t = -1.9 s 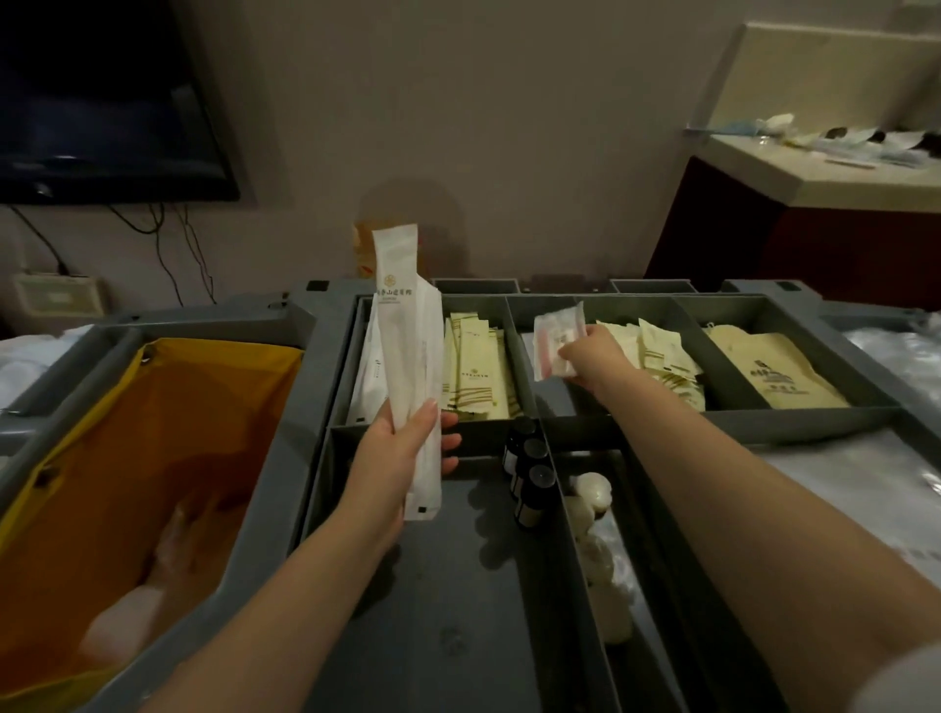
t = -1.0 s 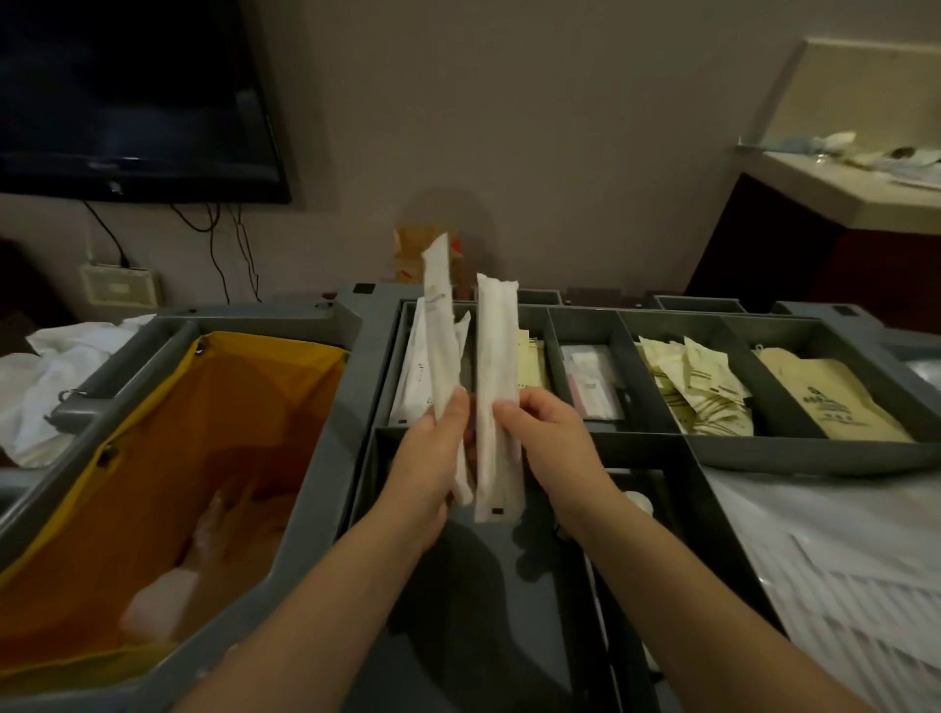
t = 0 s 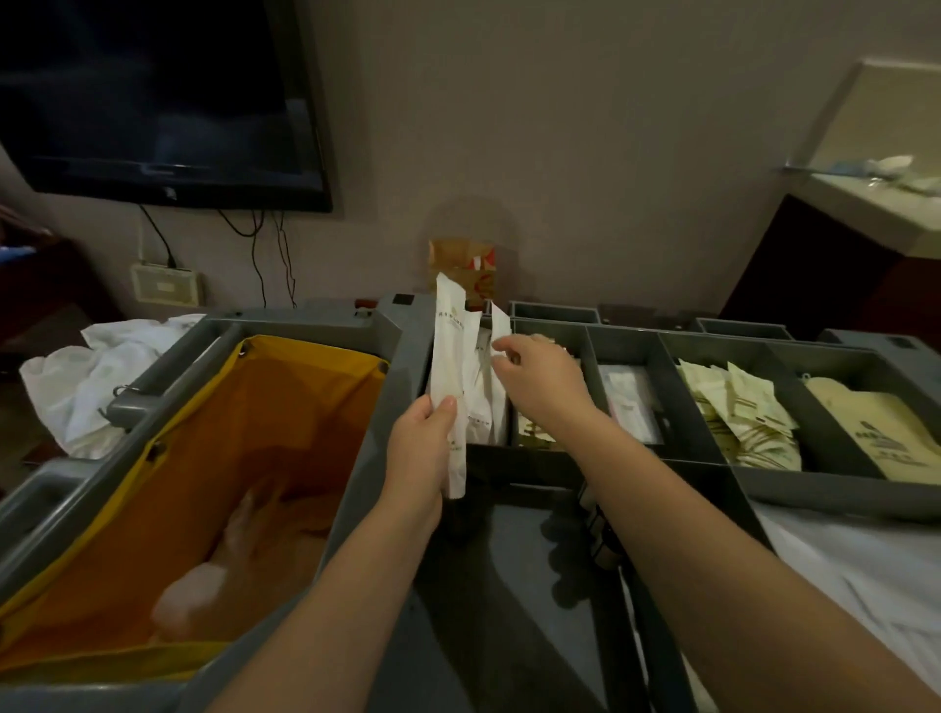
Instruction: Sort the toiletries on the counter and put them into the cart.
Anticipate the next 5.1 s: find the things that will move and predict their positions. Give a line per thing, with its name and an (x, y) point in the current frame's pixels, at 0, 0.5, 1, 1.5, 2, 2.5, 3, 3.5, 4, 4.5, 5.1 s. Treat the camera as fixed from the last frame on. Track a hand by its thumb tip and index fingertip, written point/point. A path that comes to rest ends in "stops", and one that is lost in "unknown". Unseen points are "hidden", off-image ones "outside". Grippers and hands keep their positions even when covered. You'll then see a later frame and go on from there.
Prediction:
long white packet with logo: (448, 382) (504, 374) (487, 371) (497, 363) hidden hidden hidden hidden hidden hidden hidden
left hand: (450, 395)/(454, 383) (478, 398)/(473, 382) (440, 391)/(435, 373) (526, 408)/(530, 394) outside outside outside outside outside outside outside
right hand: (494, 349)/(492, 340) (498, 384)/(494, 380) (484, 376)/(486, 356) (581, 379)/(569, 366) outside unknown

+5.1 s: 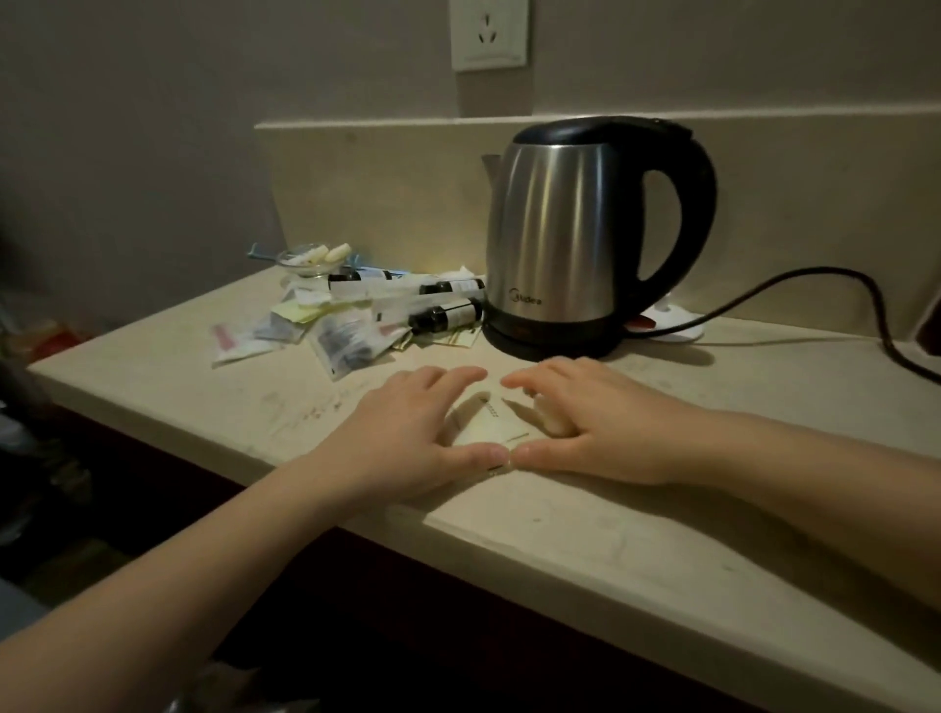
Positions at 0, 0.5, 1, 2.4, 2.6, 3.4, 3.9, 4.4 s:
pale yellow striped sachets: (493, 422) (438, 371) (260, 344) (310, 300) (357, 256) (350, 319) (264, 445) outside
small round wrapped soap: (554, 416) (535, 371) hidden hidden hidden hidden hidden hidden
frosted packet with dark razor: (350, 340) (350, 340) (350, 340) (330, 50) (298, 64) (316, 325) (204, 441) outside
long white comb packet with logo: (412, 307) (412, 307) (412, 307) (394, 205) (378, 213) (327, 273) (230, 411) outside
small dark bottle with white label: (445, 316) (441, 317) (436, 317) (440, 336) (440, 336) (440, 336) (418, 325) outside
left hand: (514, 449)/(494, 361) (442, 375)/(435, 281) (261, 322)/(270, 270) (312, 245)/(347, 265) (308, 166)/(424, 233) (335, 269)/(336, 282) (231, 394)/(235, 397) outside
right hand: (498, 447)/(486, 368) (467, 369)/(485, 340) (428, 328)/(420, 297) (380, 70)/(389, 139) (341, 103)/(359, 166) (449, 328)/(446, 315) (411, 343)/(406, 320) outside

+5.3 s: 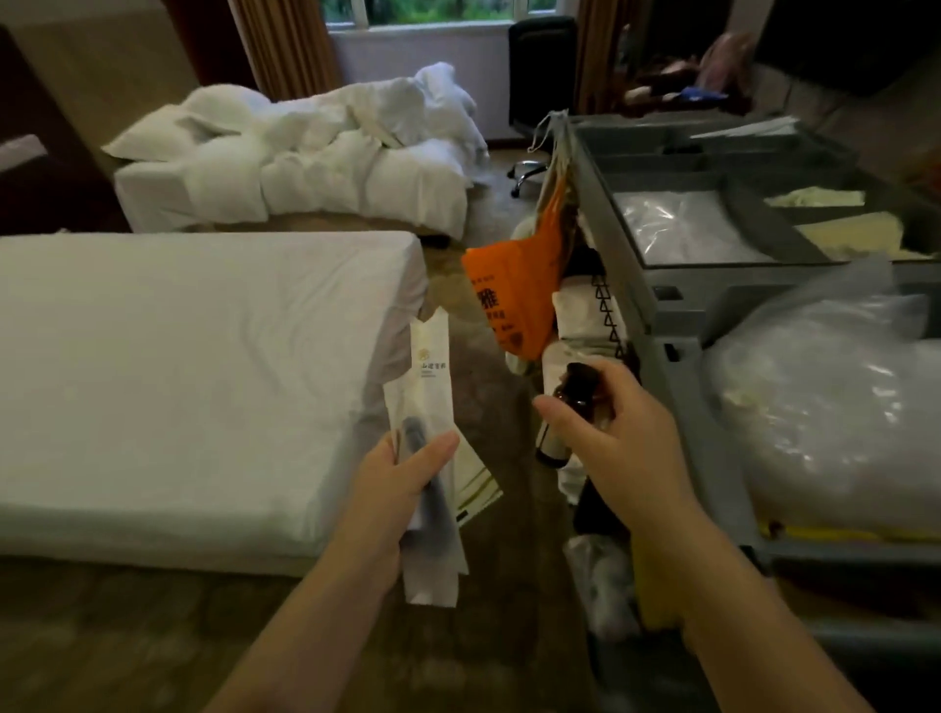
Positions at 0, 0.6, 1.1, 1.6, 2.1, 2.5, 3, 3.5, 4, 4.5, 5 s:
pale yellow striped sachets: (472, 481) (449, 226) (489, 152) (607, 128) (626, 139) (623, 130) (626, 128) (638, 142) (641, 145) (634, 145) (618, 142)
small round wrapped soap: hidden hidden hidden hidden hidden hidden hidden (636, 149) (647, 187) (657, 196) (657, 196)
frosted packet with dark razor: (421, 473) (423, 220) (474, 143) (599, 118) (626, 128) (624, 121) (628, 118) (642, 129) (642, 133) (635, 133) (630, 127)
long white comb packet with logo: (432, 441) (428, 205) (481, 136) (611, 109) (639, 126) (637, 119) (641, 116) (655, 128) (652, 132) (645, 133) (636, 117)
small dark bottle with white label: (566, 415) (499, 178) (536, 125) (642, 110) (634, 146) (648, 162) stops
left hand: (448, 409)/(436, 431) (439, 197)/(432, 204) (495, 125)/(488, 137) (613, 103)/(620, 109) (637, 118)/(648, 129) (637, 116)/(640, 119) (641, 114)/(646, 114) (652, 123)/(664, 129) (654, 127)/(664, 133) (647, 128)/(655, 134) (640, 120)/(653, 125)
right hand: (534, 397)/(553, 381) (485, 164)/(498, 162) (526, 120)/(537, 115) (639, 107)/(656, 101) (634, 149)/(650, 135) (647, 163)/(670, 151) (654, 139)/(656, 139) (632, 132)/(649, 134) (651, 169)/(664, 168) (655, 164)/(668, 159) (630, 105)/(632, 99)

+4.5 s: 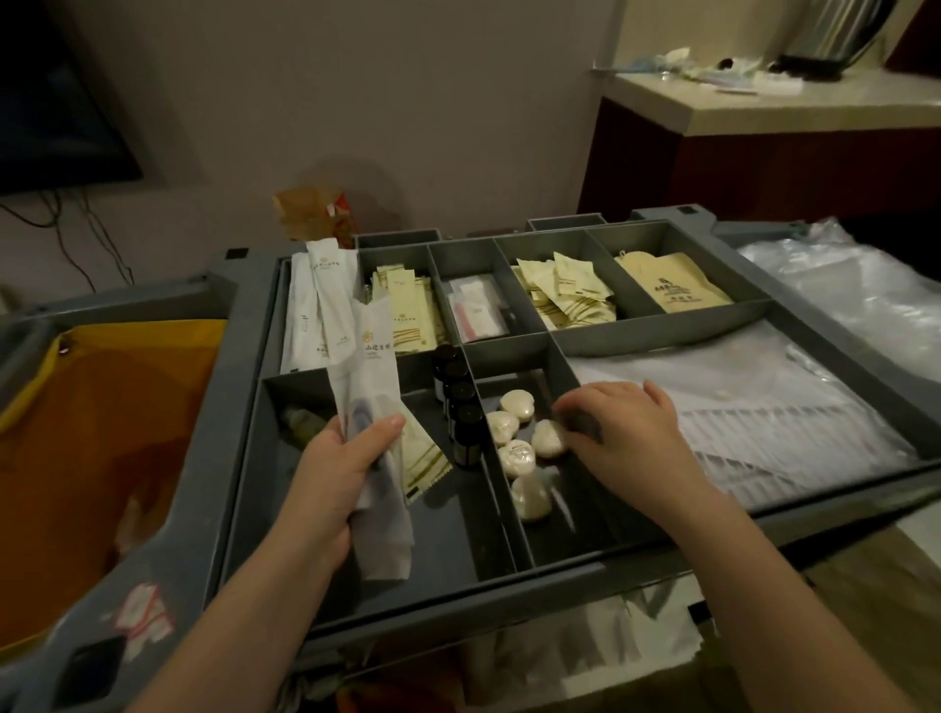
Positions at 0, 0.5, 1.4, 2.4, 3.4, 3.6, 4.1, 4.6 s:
pale yellow striped sachets: (421, 456) (468, 489) (317, 400) (235, 321) (358, 347) (386, 349) (520, 321) (586, 263)
frosted packet with dark razor: (370, 448) (423, 450) (281, 415) (289, 325) (457, 298) (467, 302) stops
long white comb packet with logo: (378, 426) (434, 427) (375, 298) (335, 286) stops
left hand: (403, 416)/(395, 407) (447, 420)/(438, 400) (302, 367)/(293, 364) (278, 303)/(276, 292) (338, 313)/(359, 301) (360, 323)/(377, 301) (511, 302)/(531, 279) (494, 320)/(509, 304)
right hand: (559, 419)/(546, 396) (434, 428)/(435, 417) (373, 260)/(357, 257) (295, 326)/(310, 292) (464, 297)/(470, 259) (468, 276)/(471, 268) (523, 325)/(539, 275) (590, 261)/(583, 246)

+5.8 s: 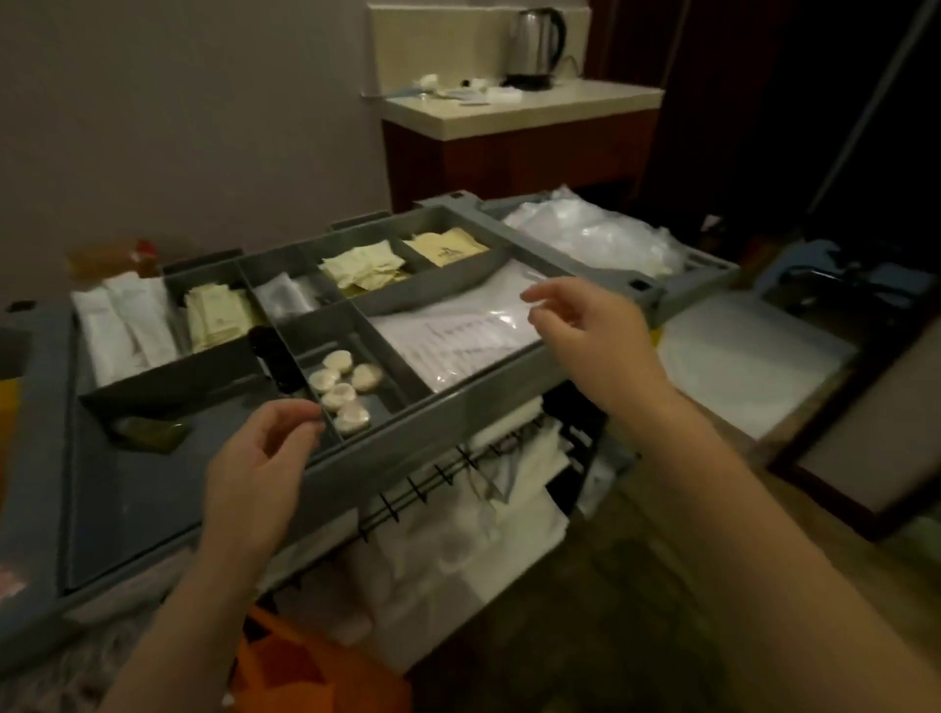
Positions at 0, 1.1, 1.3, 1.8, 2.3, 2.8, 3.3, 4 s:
long white wrapped toiletry packet: hidden hidden hidden hidden hidden (511, 75) (511, 75) (484, 84)
small white packet with pink strip: hidden hidden hidden hidden (513, 95) (513, 95) (513, 95) (495, 114)
left hand: (314, 417)/(328, 408) (785, 334)/(795, 335) (817, 284)/(822, 282) (822, 188)/(832, 187) (675, 194)/(679, 189) (626, 85)/(630, 83) (554, 72)/(548, 68) (484, 98)/(468, 96)
right hand: (533, 303)/(516, 291) (934, 298)/(922, 290) (908, 260)/(900, 255) (874, 210)/(866, 209) (716, 142)/(709, 140) (641, 77)/(638, 75) (565, 65)/(552, 61) (497, 97)/(479, 90)

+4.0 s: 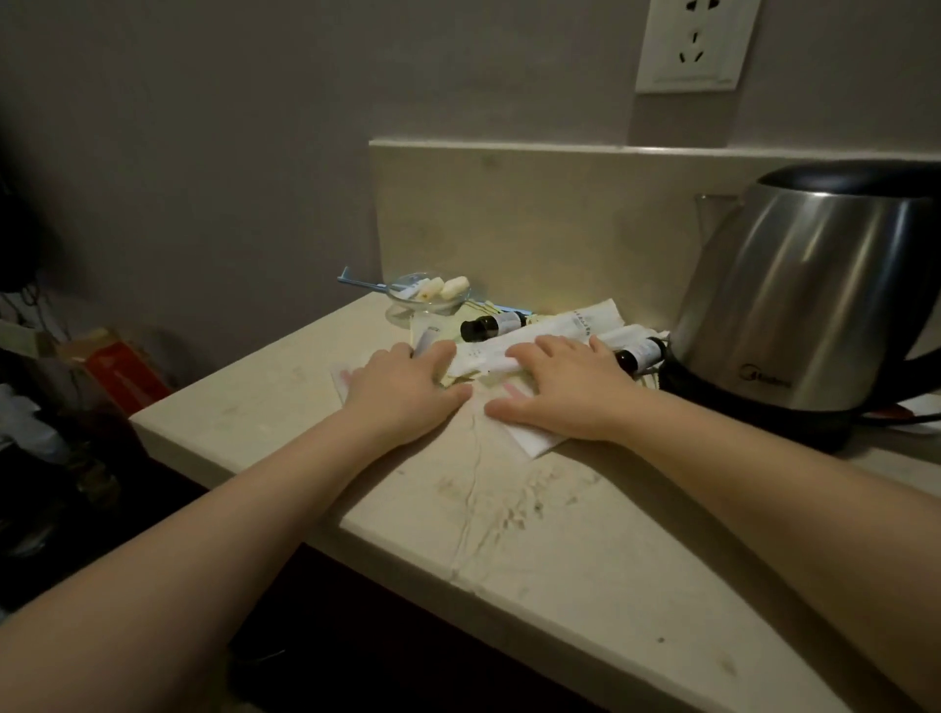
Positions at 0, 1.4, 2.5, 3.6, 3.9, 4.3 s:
long white wrapped toiletry packet: (537, 338) (430, 266) hidden hidden hidden hidden
bunch of long yellow and clear packets: (437, 360) (402, 199) hidden hidden hidden hidden
small white packet with pink strip: (529, 422) (441, 194) hidden hidden hidden hidden
left hand: (468, 378)/(450, 353) (359, 263)/(373, 247) unknown
right hand: (482, 397)/(502, 349) (402, 177)/(431, 218) unknown

